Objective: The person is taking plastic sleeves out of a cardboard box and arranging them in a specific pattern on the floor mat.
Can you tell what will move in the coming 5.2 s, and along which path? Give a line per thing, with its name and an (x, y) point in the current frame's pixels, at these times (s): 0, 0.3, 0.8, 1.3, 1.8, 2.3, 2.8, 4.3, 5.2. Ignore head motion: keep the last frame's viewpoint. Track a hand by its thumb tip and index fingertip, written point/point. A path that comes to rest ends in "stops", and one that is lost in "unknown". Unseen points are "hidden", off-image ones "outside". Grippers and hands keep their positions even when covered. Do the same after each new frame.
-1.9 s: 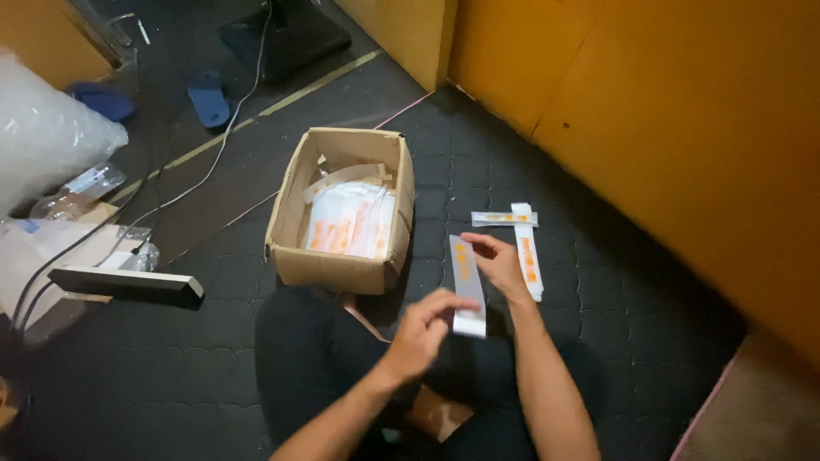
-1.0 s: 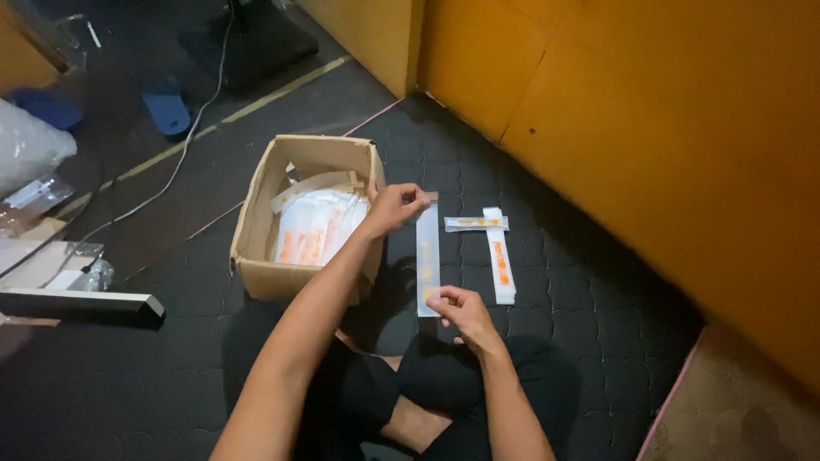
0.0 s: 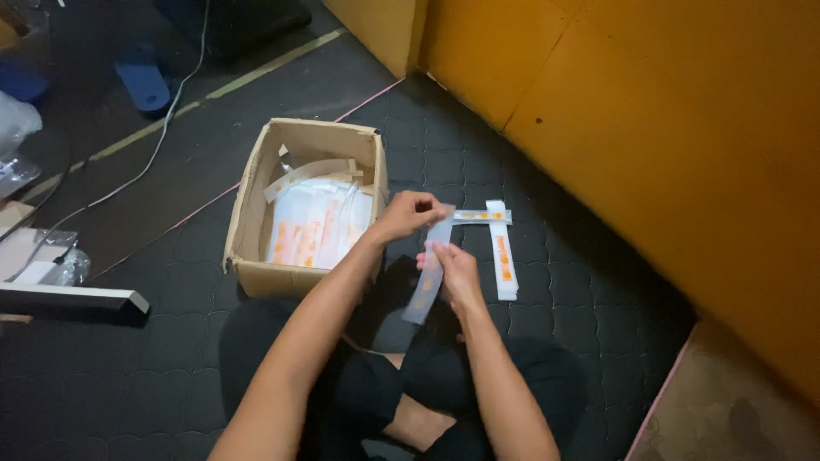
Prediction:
long translucent sleeve with orange print: (430, 265) (437, 260) (439, 266) (438, 265) (439, 262) (452, 250) stops
left hand: (439, 215)/(441, 215) (441, 206)/(440, 206) (441, 214)/(439, 216) (441, 214)/(438, 215) (437, 212)/(436, 213) (414, 219)/(410, 217) (396, 244)/(400, 231) (394, 248)/(397, 242) (399, 248)/(401, 239)
right hand: (437, 243)/(429, 242) (430, 302)/(420, 300) (432, 314)/(424, 309) (431, 313)/(423, 308) (438, 311)/(429, 306) (500, 286)/(491, 284) (509, 253)/(504, 254) (511, 254)/(509, 248) (512, 257)/(517, 250)

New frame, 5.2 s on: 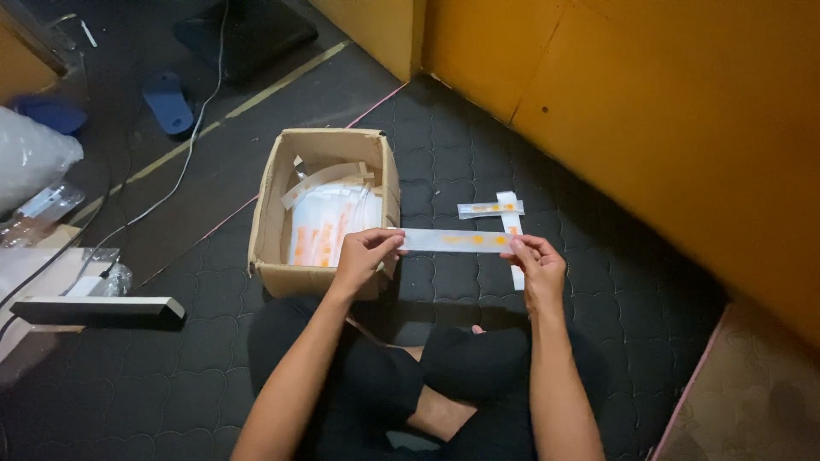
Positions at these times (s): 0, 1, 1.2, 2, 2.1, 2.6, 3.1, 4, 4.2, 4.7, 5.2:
long translucent sleeve with orange print: (455, 241) (454, 242) (459, 237) (463, 246) (462, 247) (454, 244) (441, 246) (440, 266) (433, 260) (444, 257) (447, 257)
left hand: (403, 240)/(404, 232) (400, 240)/(401, 232) (397, 236)/(401, 227) (404, 243)/(406, 234) (406, 241)/(407, 234) (398, 231)/(401, 225) (438, 188)/(434, 181) (451, 211)/(449, 204) (449, 210)/(447, 203) stops
right hand: (515, 243)/(519, 237) (508, 245)/(515, 238) (491, 249)/(496, 247) (512, 243)/(511, 241) (512, 244)/(514, 242) (503, 247)/(505, 245) (447, 305)/(447, 302) (444, 219)/(432, 225) (431, 227)/(425, 230) (442, 295)/(434, 290) (464, 284)/(458, 276)

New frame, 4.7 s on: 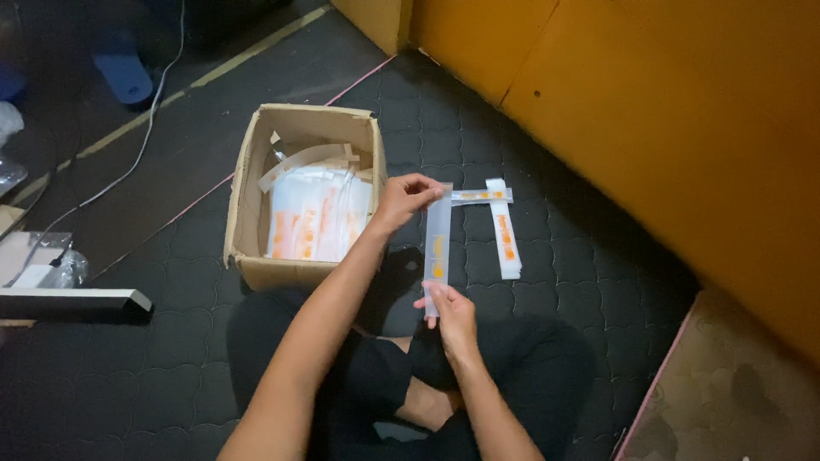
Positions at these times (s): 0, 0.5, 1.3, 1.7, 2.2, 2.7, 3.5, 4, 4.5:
long translucent sleeve with orange print: (437, 250) (440, 249) (527, 209) (507, 208) (497, 223) (504, 211) (500, 217) (499, 224) (499, 224)
short plastic sleeves with orange print: (479, 196) (479, 196) (478, 191) (464, 194) (456, 182) (459, 179) (466, 191) (472, 197) (473, 194)
left hand: (442, 193)/(440, 186) (440, 194)/(437, 189) (467, 202)/(467, 188) (452, 196)/(451, 192) (445, 198)/(440, 188) (446, 196)/(442, 184) (451, 203)/(448, 198) (462, 196)/(460, 192) (459, 151)/(460, 140)
right hand: (434, 289)/(425, 283) (457, 277)/(450, 269) (523, 218)/(534, 195) (507, 218)/(513, 198) (503, 225)/(509, 210) (485, 219)/(513, 202) (480, 236)/(514, 202) (500, 242)/(508, 211) (493, 216)/(525, 187)

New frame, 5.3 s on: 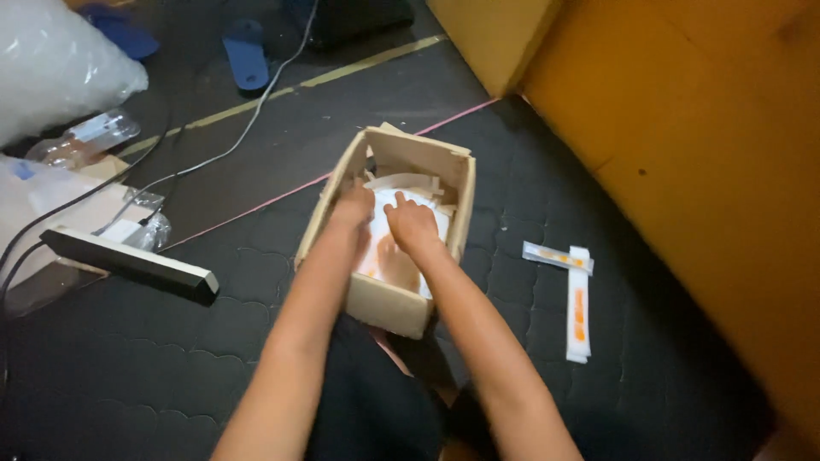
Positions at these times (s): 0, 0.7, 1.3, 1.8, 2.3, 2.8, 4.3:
long translucent sleeve with orange print: (402, 181) (387, 189) (488, 286) (504, 294) (506, 293) (508, 292) (521, 284)
left hand: (365, 213)/(366, 201) (380, 195)/(380, 174) (430, 271)/(430, 269) (450, 276)/(452, 259) (452, 270)/(454, 255) (450, 270)/(455, 253) (543, 240)/(546, 259)
right hand: (402, 220)/(391, 212) (395, 200)/(393, 178) (539, 302)/(538, 296) (561, 306)/(558, 300) (565, 306)/(561, 302) (567, 306)/(562, 299) (515, 335)/(509, 330)

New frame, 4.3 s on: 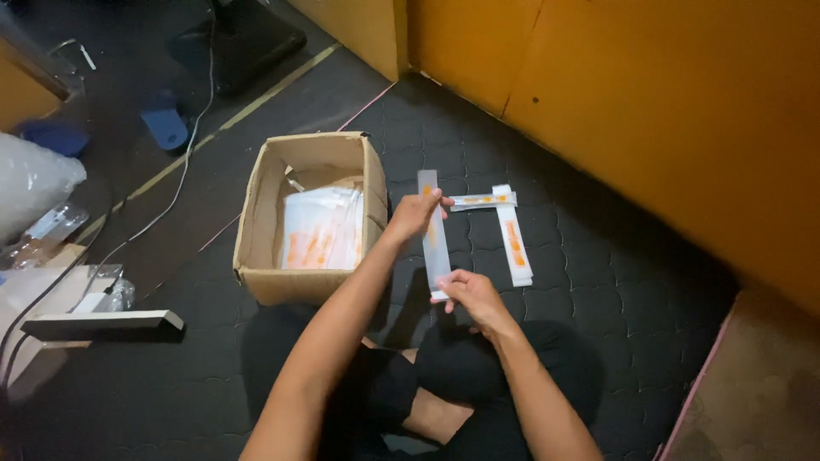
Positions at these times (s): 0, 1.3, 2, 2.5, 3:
long translucent sleeve with orange print: (433, 237) (434, 261) (440, 239) (440, 254) (484, 266)
left hand: (438, 191)/(451, 208) (454, 206)/(453, 225) (389, 223)/(392, 229) (381, 253)/(386, 251) (423, 279)/(429, 277)
right hand: (438, 284)/(435, 282) (424, 314)/(417, 313) (495, 256)/(493, 257) (499, 257)/(500, 253) (440, 270)/(440, 273)

